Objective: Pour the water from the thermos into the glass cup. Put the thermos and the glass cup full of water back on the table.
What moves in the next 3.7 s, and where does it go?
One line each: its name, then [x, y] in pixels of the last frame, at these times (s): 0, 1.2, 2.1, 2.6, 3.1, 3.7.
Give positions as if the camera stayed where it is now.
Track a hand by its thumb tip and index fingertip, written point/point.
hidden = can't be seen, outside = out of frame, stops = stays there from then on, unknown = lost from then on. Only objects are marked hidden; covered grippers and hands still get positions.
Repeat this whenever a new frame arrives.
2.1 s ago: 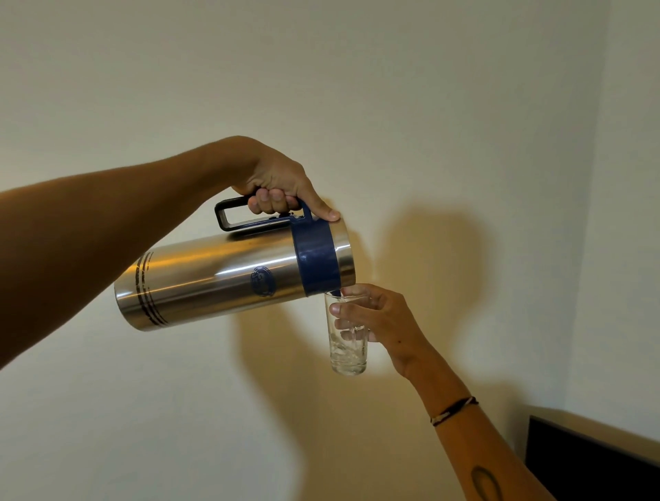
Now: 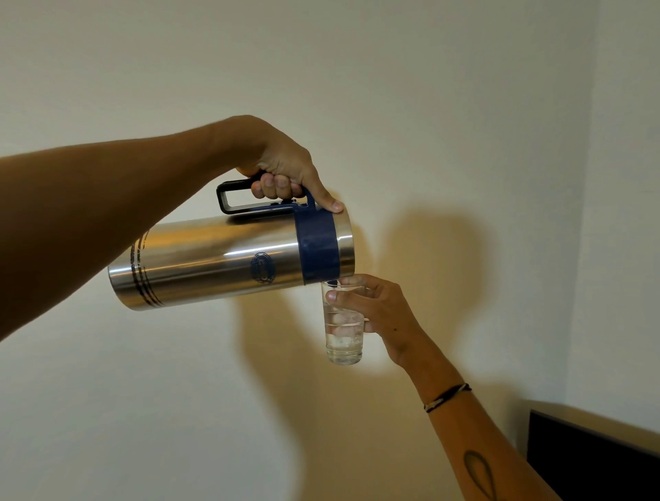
steel thermos with blue handle: [233, 258] [227, 328] outside outside outside outside
clear glass cup: [343, 322] [339, 302] outside outside outside outside
left hand: [333, 210]/[291, 189] [191, 239]/[160, 277] outside outside outside outside
right hand: [332, 294]/[337, 283] [329, 280]/[334, 271] outside outside outside outside

